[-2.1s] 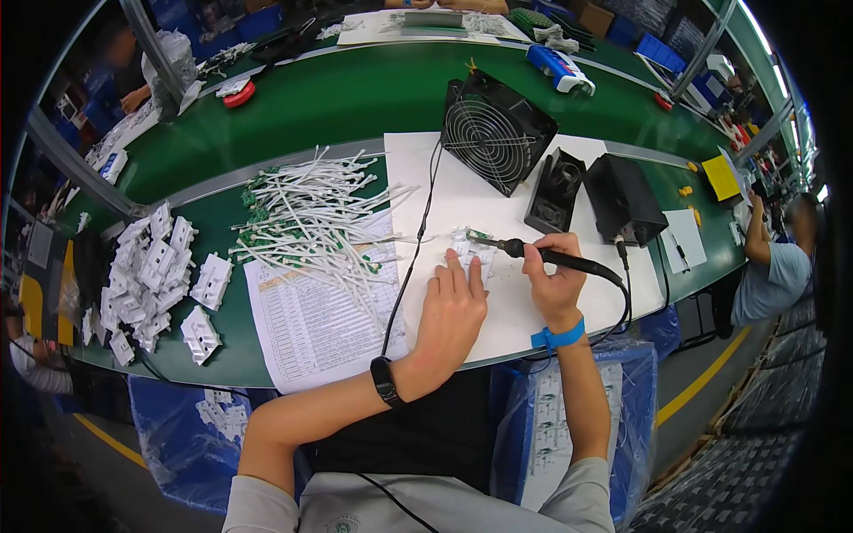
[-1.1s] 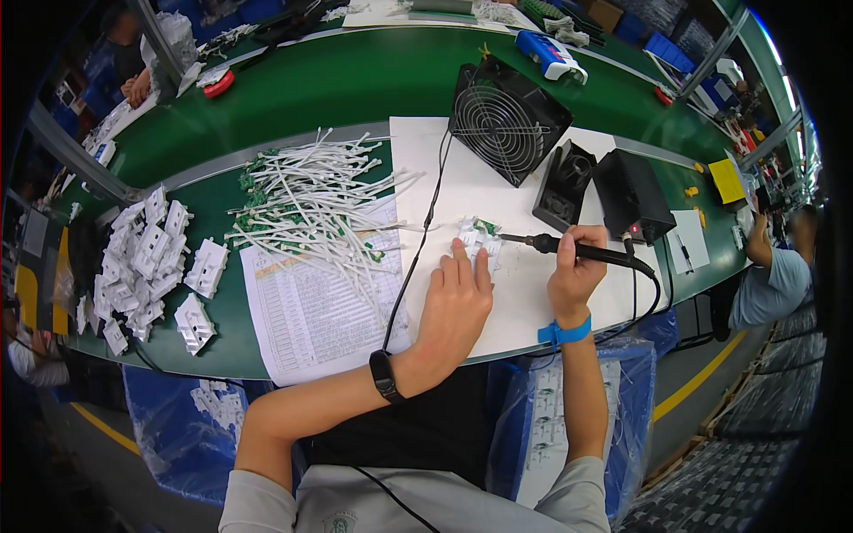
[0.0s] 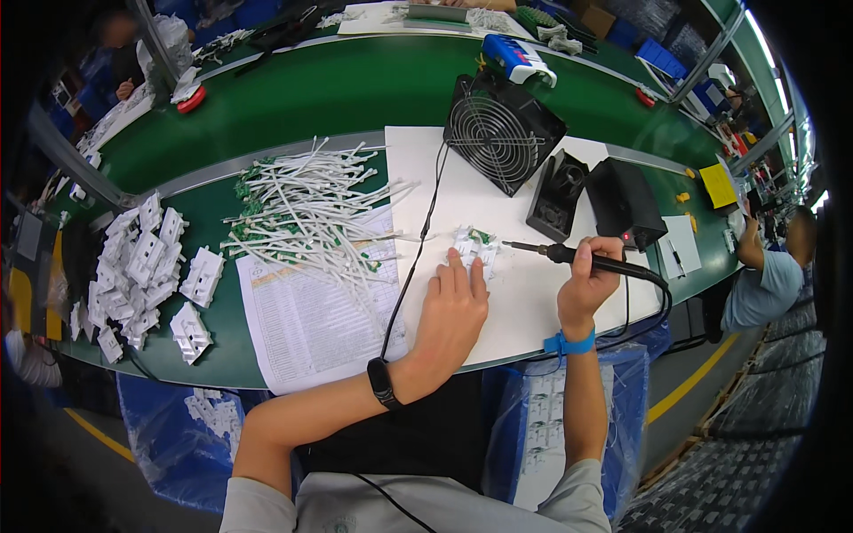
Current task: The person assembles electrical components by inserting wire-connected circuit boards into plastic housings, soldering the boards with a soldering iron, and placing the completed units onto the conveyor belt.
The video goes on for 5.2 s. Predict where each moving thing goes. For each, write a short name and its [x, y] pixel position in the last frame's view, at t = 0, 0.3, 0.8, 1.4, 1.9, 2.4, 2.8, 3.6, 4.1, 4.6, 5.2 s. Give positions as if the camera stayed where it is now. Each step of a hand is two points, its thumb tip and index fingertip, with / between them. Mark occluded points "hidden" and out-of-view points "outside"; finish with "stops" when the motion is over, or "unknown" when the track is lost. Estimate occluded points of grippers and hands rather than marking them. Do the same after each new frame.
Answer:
black soldering iron: [577, 257] [626, 213] [585, 179] stops
white plastic housing with wired circuit board: [475, 253] [472, 250] [469, 252] [256, 399] [243, 113] [126, 164] stops
white plastic housing: [203, 277] [203, 277] [203, 277] [203, 277] [203, 277] [203, 278] [213, 270] [179, 208] [189, 209] [194, 208] [202, 209]
green circuit board with white wire: hidden hidden hidden hidden hidden hidden [247, 192] [233, 207] [239, 210] [246, 209] [254, 211]
left hand: [468, 295]/[471, 259] [476, 295]/[471, 260] [483, 298]/[476, 264] [446, 321]/[442, 285] [282, 118]/[241, 96] [232, 264]/[211, 234] [240, 275]/[214, 255] [176, 183]/[204, 176] [186, 185]/[220, 180] [191, 185]/[224, 182] [200, 186]/[230, 184]
right hand: [581, 243]/[583, 245] [628, 202]/[632, 210] [572, 176]/[585, 173] [554, 251]/[556, 248] [516, 273]/[519, 264] [336, 279]/[331, 263] [246, 209]/[245, 202] [235, 208]/[236, 200] [250, 218]/[252, 213] [257, 215]/[260, 211] [263, 216]/[266, 212]

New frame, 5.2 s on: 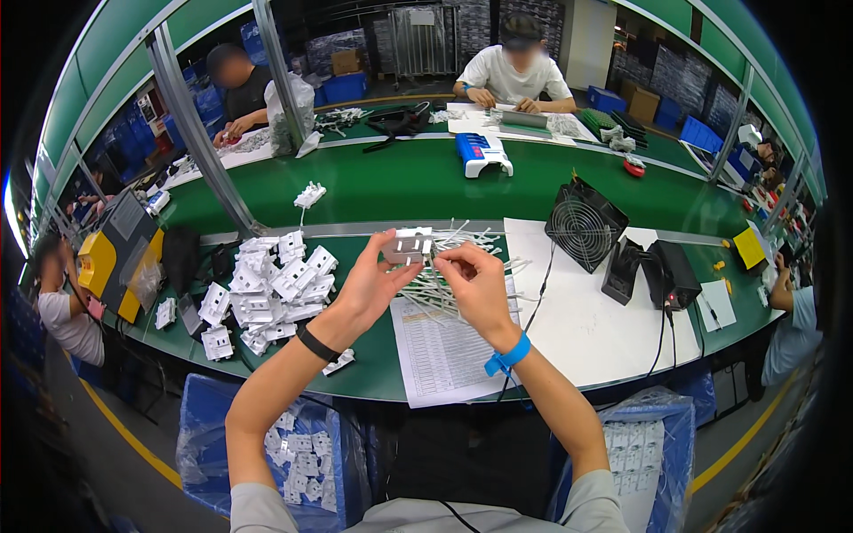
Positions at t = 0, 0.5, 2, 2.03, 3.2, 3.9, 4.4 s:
black soldering iron: [640, 256] [640, 256] [640, 256] [640, 256] [637, 315] [624, 320] [623, 320]
white plastic housing: [408, 247] [427, 264] [572, 285] [576, 287] [588, 309] stops
green circuit board with white wire: [431, 260] [446, 261] [541, 285] [545, 288] [574, 321] stops
left hand: [391, 232]/[402, 238] [409, 251]/[422, 258] [542, 291]/[535, 282] [546, 294]/[540, 285] [554, 345]/[570, 327] stops
right hand: [439, 264]/[439, 262] [449, 268]/[448, 254] [595, 294]/[596, 303] [605, 289]/[605, 300] [640, 302]/[632, 309] [614, 312]/[615, 314] [614, 312]/[614, 316]

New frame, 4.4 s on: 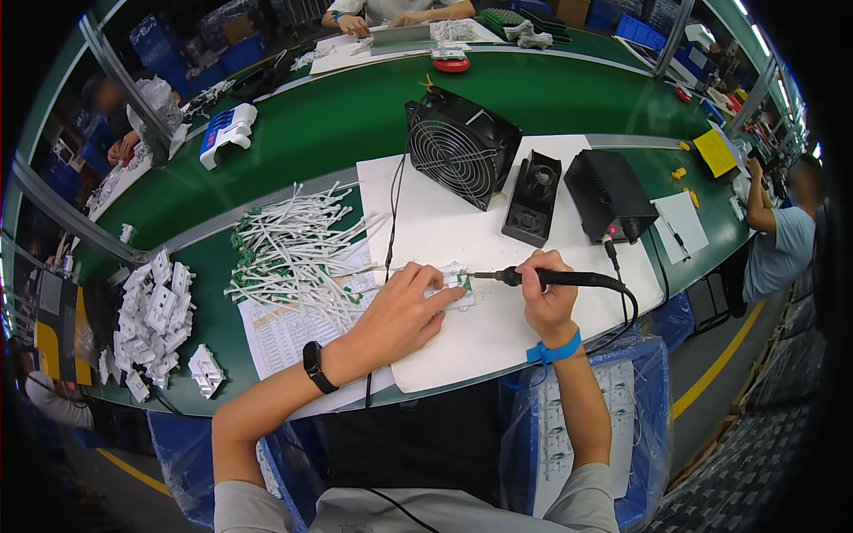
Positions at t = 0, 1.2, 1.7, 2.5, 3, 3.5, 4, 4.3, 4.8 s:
black soldering iron: [534, 277] [541, 274] [530, 283] [527, 283] [530, 281] [549, 274] [537, 254] [528, 265] [522, 264]
white plastic housing: [448, 286] [448, 286] [438, 283] [437, 282] [437, 282] [443, 284] [457, 265] stops
green circuit board with white wire: [464, 281] [463, 281] [455, 282] [455, 279] [455, 278] [460, 276] [466, 246] stops
left hand: [439, 316]/[459, 294] [434, 315]/[456, 292] [424, 311]/[438, 279] unknown
right hand: [519, 268]/[521, 271] [532, 263]/[528, 269] [516, 274]/[516, 277] [513, 274]/[515, 278] [516, 272]/[516, 277] [547, 261]/[542, 265] [520, 255]/[531, 246] [510, 259]/[520, 257] [506, 261]/[515, 256]

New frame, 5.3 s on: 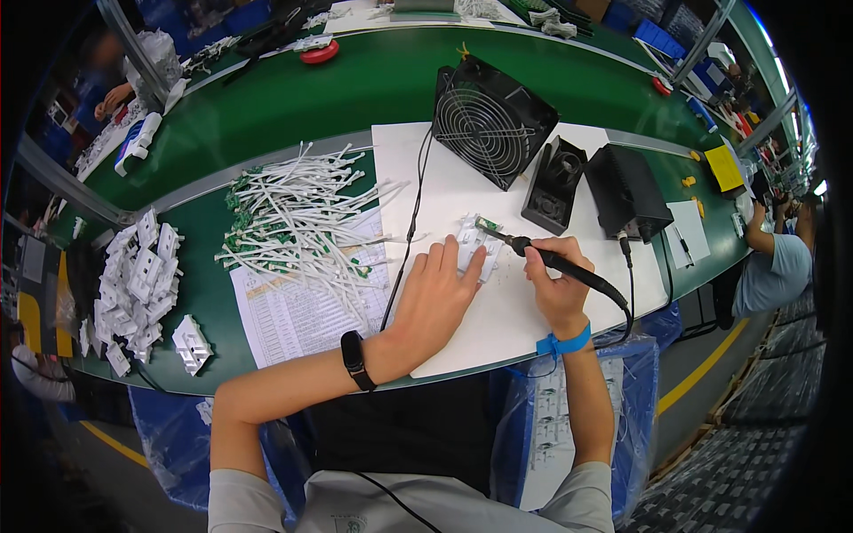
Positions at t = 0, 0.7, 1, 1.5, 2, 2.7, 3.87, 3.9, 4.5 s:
black soldering iron: [540, 255] [551, 254] [568, 257] [560, 251] [559, 252] [562, 251] [579, 166] [578, 165] [570, 165]
white plastic housing: [477, 247] [472, 245] [474, 245] [471, 246] [471, 245] [470, 246] [463, 256] [463, 257] [337, 200]
left hand: [471, 287]/[478, 250] [472, 286]/[478, 249] [470, 287]/[477, 249] [471, 287]/[476, 250] [471, 287]/[477, 249] [471, 287]/[476, 249] [473, 280]/[478, 245] [474, 281]/[478, 245] [390, 223]/[377, 151]
right hand: [521, 251]/[532, 245] [538, 248]/[546, 245] [563, 246]/[569, 250] [556, 240]/[562, 245] [557, 239]/[562, 244] [562, 239]/[567, 245] [564, 164]/[580, 151] [565, 171]/[585, 153] [577, 227]/[578, 213]

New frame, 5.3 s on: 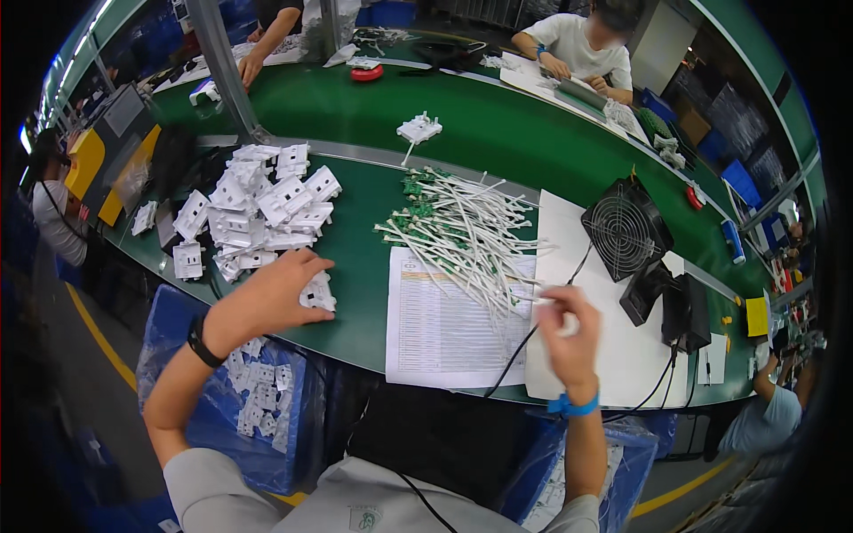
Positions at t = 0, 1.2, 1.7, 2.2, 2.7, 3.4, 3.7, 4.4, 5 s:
black soldering iron: [664, 280] [664, 280] [664, 280] [664, 280] [664, 280] [664, 280] [664, 280] [668, 284] [681, 307]
white plastic housing: [315, 290] [355, 313] [364, 300] [381, 297] [400, 298] [461, 248] [517, 279] [554, 330] [560, 350]
green circuit board with white wire: hidden [479, 200] [428, 285] [407, 291] [420, 288] [479, 269] [533, 285] [567, 328] [572, 347]
left hand: [330, 313]/[330, 261] [354, 353]/[349, 276] [371, 325]/[364, 284] [383, 319]/[382, 269] [404, 324]/[404, 274] [483, 249]/[468, 249] [527, 277]/[521, 272] [567, 340]/[557, 329] [573, 352]/[569, 329]
right hand: [538, 310]/[541, 298] [475, 211]/[484, 211] [433, 287]/[434, 287] [415, 300]/[415, 299] [426, 295]/[424, 286] [491, 290]/[492, 278] [517, 318]/[518, 307] [664, 280]/[669, 276] [680, 300]/[684, 299]

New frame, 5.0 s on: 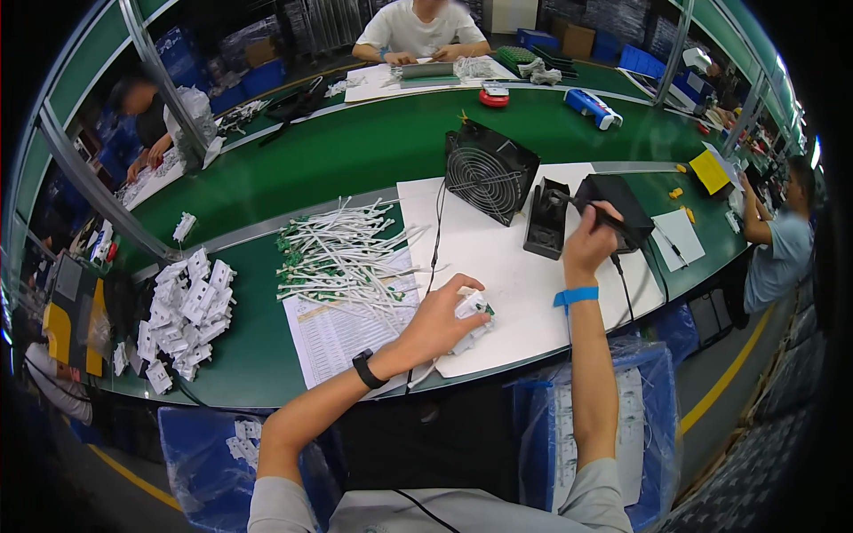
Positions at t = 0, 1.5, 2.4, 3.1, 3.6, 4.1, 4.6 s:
black soldering iron: [593, 212] hidden [540, 278] [538, 284] [535, 284] [536, 284] [543, 282]
white plastic housing: [471, 320] [470, 299] [469, 298] [462, 297] stops
green circuit board with white wire: [486, 310] [481, 294] [481, 293] [474, 295] stops
left hand: [487, 315]/[476, 295] [463, 327]/[479, 303] [465, 326]/[478, 303] [453, 321]/[471, 295] stops

